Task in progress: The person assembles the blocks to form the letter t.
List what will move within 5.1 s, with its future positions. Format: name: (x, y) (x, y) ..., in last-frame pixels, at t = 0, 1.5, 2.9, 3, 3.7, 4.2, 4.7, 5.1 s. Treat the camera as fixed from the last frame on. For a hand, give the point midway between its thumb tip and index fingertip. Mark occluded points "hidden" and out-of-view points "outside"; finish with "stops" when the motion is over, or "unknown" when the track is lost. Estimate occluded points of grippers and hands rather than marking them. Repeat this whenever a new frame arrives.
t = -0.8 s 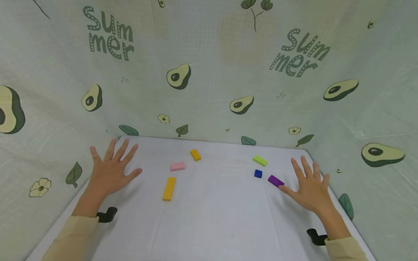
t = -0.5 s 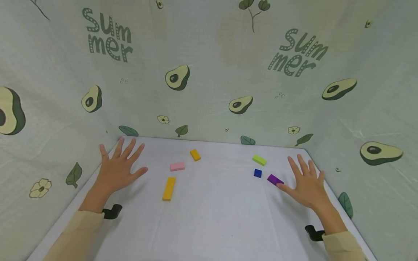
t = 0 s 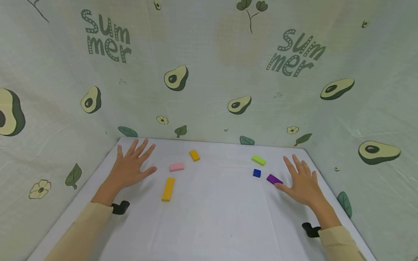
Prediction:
left hand: (153, 158) (172, 163) (179, 168) stops
right hand: (283, 172) (277, 173) (276, 177) (276, 178) (277, 181) stops

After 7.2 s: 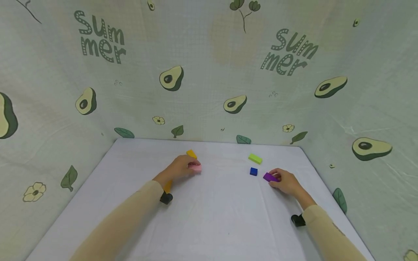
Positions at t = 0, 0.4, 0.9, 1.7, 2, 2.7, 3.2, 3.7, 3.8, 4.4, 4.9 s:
pink block: (195, 168) (200, 170) (205, 172) stops
purple block: (271, 178) (271, 178) (271, 178) (271, 178) (271, 178) (271, 178) (271, 178) (271, 178) (271, 178) (270, 177) (263, 174)
left hand: (198, 170) (203, 171) (208, 174) stops
right hand: (273, 181) (274, 181) (273, 181) (273, 181) (273, 181) (273, 181) (273, 181) (273, 181) (273, 181) (273, 180) (264, 177)

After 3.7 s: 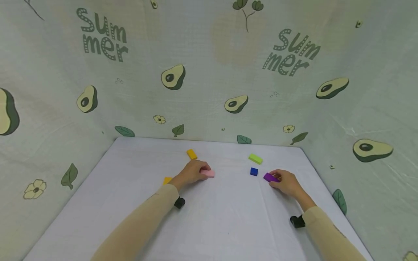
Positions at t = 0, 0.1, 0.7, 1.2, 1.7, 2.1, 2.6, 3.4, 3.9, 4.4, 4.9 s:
purple block: (271, 178) (271, 178) (271, 178) (263, 175) (254, 173) (246, 172) (236, 172) (226, 173) (223, 174) stops
right hand: (274, 181) (274, 181) (273, 181) (265, 177) (255, 175) (247, 174) (236, 174) (226, 175) (223, 176) stops

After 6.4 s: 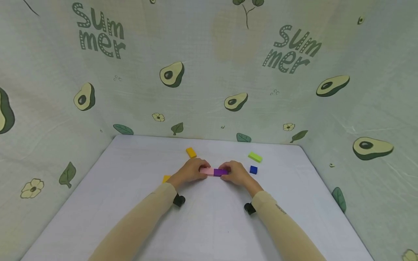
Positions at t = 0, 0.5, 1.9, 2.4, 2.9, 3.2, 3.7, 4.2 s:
short yellow block: (191, 152) hidden (192, 153) (194, 154) (202, 156) (207, 158) (212, 161) (214, 162)
left hand: (210, 173) (204, 162) (193, 156) (195, 156) (204, 158) (209, 160) (214, 163) (215, 164)

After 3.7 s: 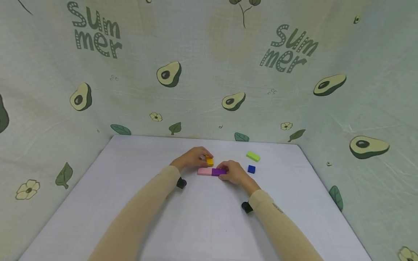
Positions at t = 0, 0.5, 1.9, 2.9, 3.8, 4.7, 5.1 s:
left hand: (212, 162) (213, 164) (213, 159) (214, 161) (214, 162) (207, 157) (197, 159)

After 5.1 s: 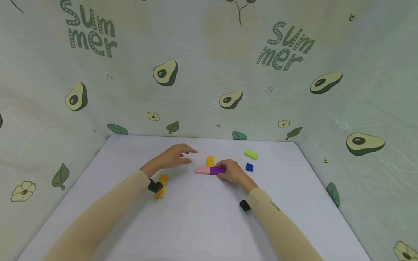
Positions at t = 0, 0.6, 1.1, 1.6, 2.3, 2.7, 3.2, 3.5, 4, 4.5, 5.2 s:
long yellow block: (161, 187) (161, 187) (161, 187) (161, 187) (162, 187) (161, 187) (162, 187) (164, 187) (170, 186) (180, 185) (193, 185)
left hand: (195, 158) (181, 167) (170, 176) (164, 184) (162, 193) (161, 194) (161, 193) (163, 193) (170, 191) (181, 190) (195, 190)

